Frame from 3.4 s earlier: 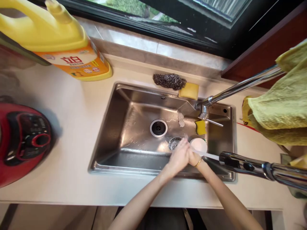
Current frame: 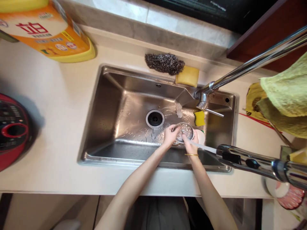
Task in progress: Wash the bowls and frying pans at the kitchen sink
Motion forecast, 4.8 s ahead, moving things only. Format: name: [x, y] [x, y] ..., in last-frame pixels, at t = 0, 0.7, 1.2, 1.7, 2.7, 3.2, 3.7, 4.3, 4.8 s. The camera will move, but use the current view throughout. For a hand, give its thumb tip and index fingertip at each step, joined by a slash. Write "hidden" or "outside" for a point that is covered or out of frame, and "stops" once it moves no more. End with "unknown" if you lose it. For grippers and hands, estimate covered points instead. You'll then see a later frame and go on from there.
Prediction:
metal sink strainer basket: [184, 133] [186, 137] [198, 138] [193, 140] [184, 133] [190, 137] [190, 141] [182, 136] [183, 138]
left hand: [180, 127]/[180, 128] [181, 134]/[183, 128] [193, 140]/[195, 136] [188, 138]/[190, 134] [178, 128]/[180, 129] [184, 135]/[187, 133] [185, 140]/[188, 139] [176, 139]/[175, 127] [178, 140]/[177, 131]

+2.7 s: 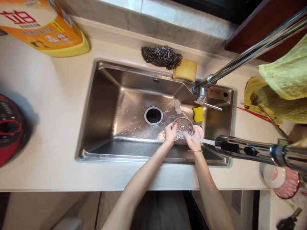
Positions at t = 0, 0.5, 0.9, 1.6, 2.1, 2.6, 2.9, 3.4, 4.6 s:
metal sink strainer basket: [183, 128] [189, 132] [189, 136] [180, 131] [182, 133] [189, 136] [194, 136] [192, 131] [155, 115]
left hand: [177, 124]/[179, 125] [183, 131]/[186, 128] [183, 135]/[187, 134] [175, 134]/[174, 122] [176, 135]/[176, 127] [186, 136]/[187, 133] [192, 140]/[192, 132] [184, 136]/[186, 124] [146, 116]/[147, 115]
right hand: [184, 132]/[188, 126] [192, 131]/[194, 126] [195, 132]/[193, 128] [186, 134]/[185, 123] [187, 135]/[188, 125] [194, 137]/[194, 127] [196, 138]/[199, 126] [198, 135]/[201, 123] [169, 121]/[168, 117]

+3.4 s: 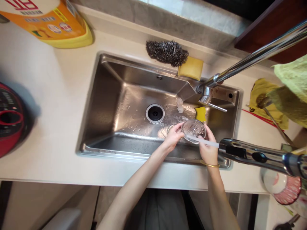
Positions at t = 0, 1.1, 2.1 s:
metal sink strainer basket: [194, 131] [156, 113] [155, 114]
left hand: [186, 136]/[189, 124] [148, 113]/[148, 113] [149, 113]/[147, 113]
right hand: [200, 135]/[204, 124] [170, 119]/[169, 115] [156, 114]/[155, 113]

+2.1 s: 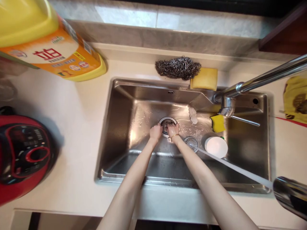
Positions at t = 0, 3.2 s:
small white bowl: [216, 147] [188, 132]
yellow and green sponge: [217, 123] [186, 146]
left hand: [162, 127]/[160, 127] [178, 131]/[178, 120]
right hand: [168, 127]/[167, 126] [181, 143]/[178, 140]

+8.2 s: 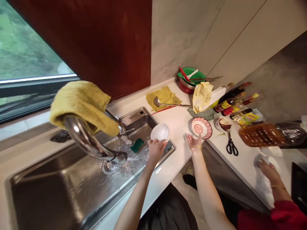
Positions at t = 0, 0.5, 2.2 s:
small white bowl: [160, 133] [171, 116] [171, 121]
red and white patterned bowl: [201, 128] [188, 138] [121, 168]
left hand: [166, 142]/[166, 145] [172, 126]/[174, 125] [111, 172]/[107, 170]
right hand: [191, 131]/[189, 131] [190, 147]/[192, 143] unknown

